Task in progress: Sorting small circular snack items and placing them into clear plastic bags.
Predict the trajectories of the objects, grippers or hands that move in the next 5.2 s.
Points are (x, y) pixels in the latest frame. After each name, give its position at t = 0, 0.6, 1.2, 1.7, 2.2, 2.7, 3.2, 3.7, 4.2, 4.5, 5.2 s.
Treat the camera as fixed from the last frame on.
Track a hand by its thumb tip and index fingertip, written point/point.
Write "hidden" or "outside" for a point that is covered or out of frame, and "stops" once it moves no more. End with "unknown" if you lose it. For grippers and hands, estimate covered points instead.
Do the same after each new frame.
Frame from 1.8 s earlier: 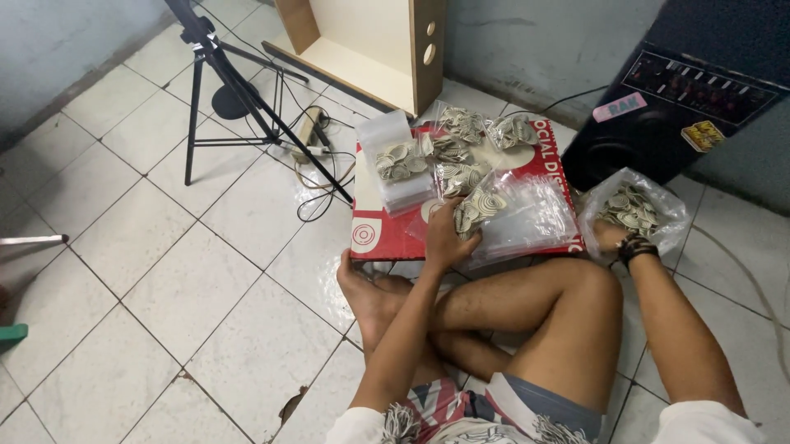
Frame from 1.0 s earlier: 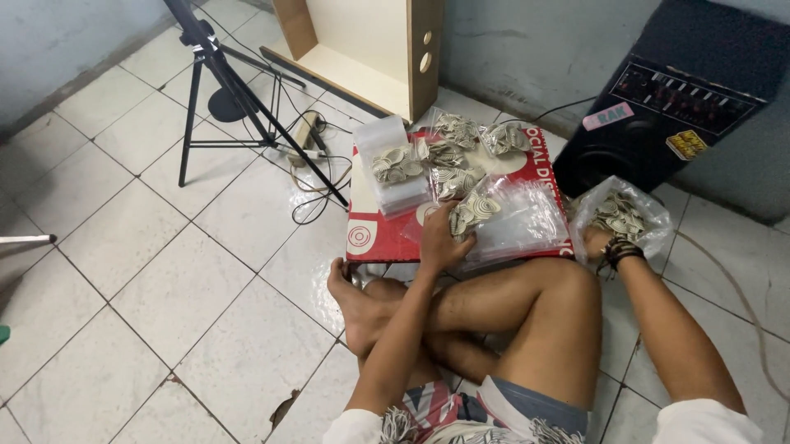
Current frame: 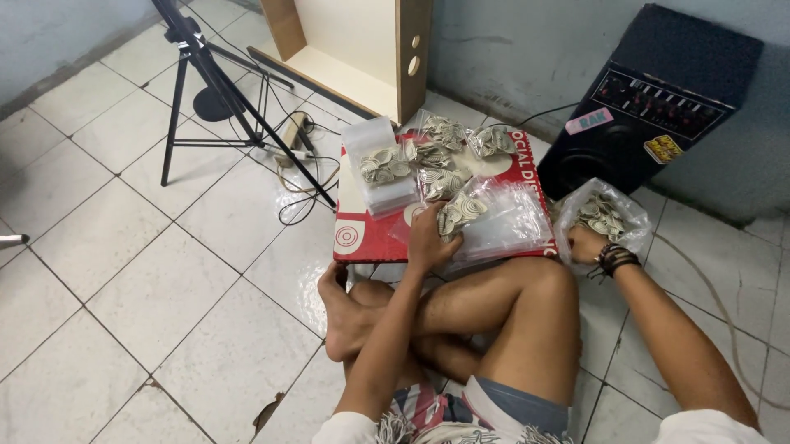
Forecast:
small clear bag of spiral snacks: (462, 211) (462, 210) (456, 206) (459, 207) (458, 211) (455, 209) (465, 209) (462, 209) (450, 223) (474, 210) (474, 215)
pinch of round spiral snacks: hidden (607, 214) (477, 181) (481, 188) hidden hidden hidden hidden hidden hidden hidden
right hand: (560, 258)/(564, 254) (602, 216)/(608, 207) (483, 186)/(478, 180) (481, 194)/(475, 187) (481, 198)/(476, 206) (453, 175)/(457, 165) (397, 206)/(393, 187) (353, 218)/(340, 190) (451, 206)/(459, 167) (602, 237)/(608, 232) (576, 240)/(575, 248)

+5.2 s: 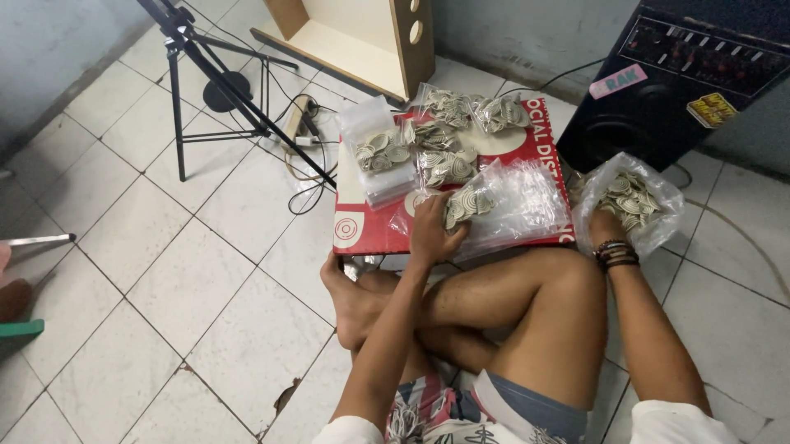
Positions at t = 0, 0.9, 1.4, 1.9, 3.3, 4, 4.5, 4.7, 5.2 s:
pinch of round spiral snacks: hidden hidden hidden hidden (646, 184) (492, 154) (485, 171) hidden hidden
left hand: (469, 227)/(455, 194) (470, 228)/(456, 193) (472, 226)/(456, 192) (474, 225)/(458, 190) (469, 216)/(449, 185) (468, 219)/(441, 186) (465, 221)/(441, 190) (468, 224)/(443, 193) (479, 227)/(447, 193)
right hand: (596, 217)/(596, 226) (598, 213)/(602, 211) (605, 198)/(605, 205) (595, 189)/(616, 177) (634, 180)/(644, 177) (481, 162)/(482, 157) (482, 184)/(486, 163) (487, 191)/(485, 177) (479, 209)/(484, 201)

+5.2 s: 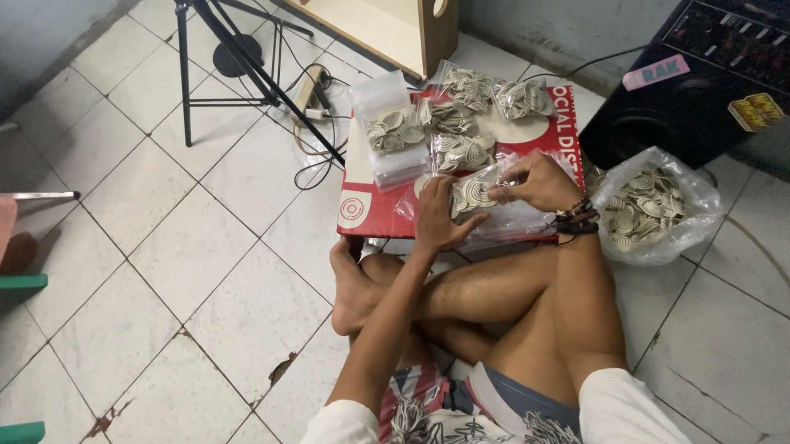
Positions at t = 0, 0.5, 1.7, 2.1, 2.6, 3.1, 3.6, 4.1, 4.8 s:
small clear bag of spiral snacks: (476, 190) (477, 183) (476, 181) (482, 175) (491, 166) (492, 173) (493, 175) (486, 182) (486, 184)
left hand: (489, 218)/(459, 180) (476, 205)/(456, 180) (474, 202)/(458, 178) (482, 203)/(460, 171) (503, 186)/(490, 156) (506, 188)/(492, 164) (493, 213)/(472, 161) (481, 214)/(467, 167) (487, 213)/(471, 174)
right hand: (490, 200)/(497, 192) (505, 167)/(508, 158) (495, 181)/(501, 168) (500, 164)/(507, 159) (508, 161)/(520, 156) (509, 161)/(509, 163) (526, 153)/(515, 166) (560, 126)/(551, 145) (614, 192)/(617, 199)

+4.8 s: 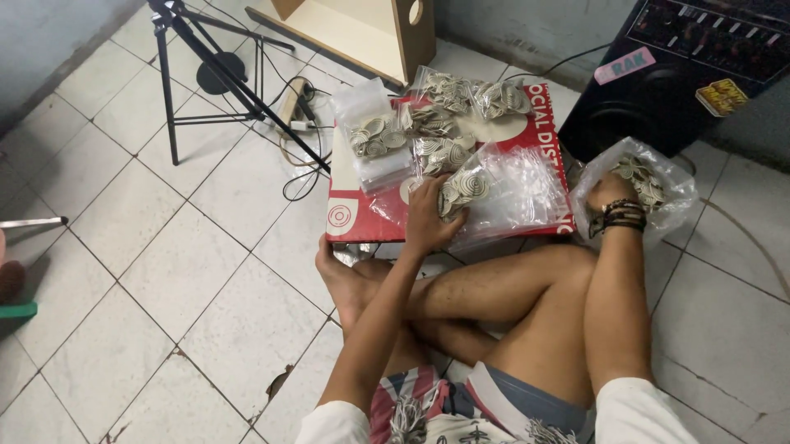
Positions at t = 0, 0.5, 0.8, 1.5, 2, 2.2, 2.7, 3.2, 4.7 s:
small clear bag of spiral snacks: (467, 185) (465, 187) (467, 188) (466, 187) (466, 183) (463, 179) (456, 174) (452, 174) (459, 180)
handful of round spiral snacks: hidden hidden hidden hidden (626, 168) (634, 165) (535, 144) (475, 136) (477, 156)
left hand: (469, 213)/(451, 176) (469, 215)/(451, 177) (470, 215)/(453, 178) (471, 216)/(453, 177) (465, 207)/(448, 173) (463, 204)/(442, 172) (464, 205)/(441, 168) (461, 202)/(436, 168) (461, 209)/(439, 175)
right hand: (595, 186)/(598, 194) (584, 195)/(598, 189) (588, 198)/(600, 189) (591, 193)/(601, 193) (612, 173)/(623, 163) (634, 169)/(638, 157) (529, 146)/(536, 133) (471, 151)/(474, 123) (488, 162)/(486, 148)

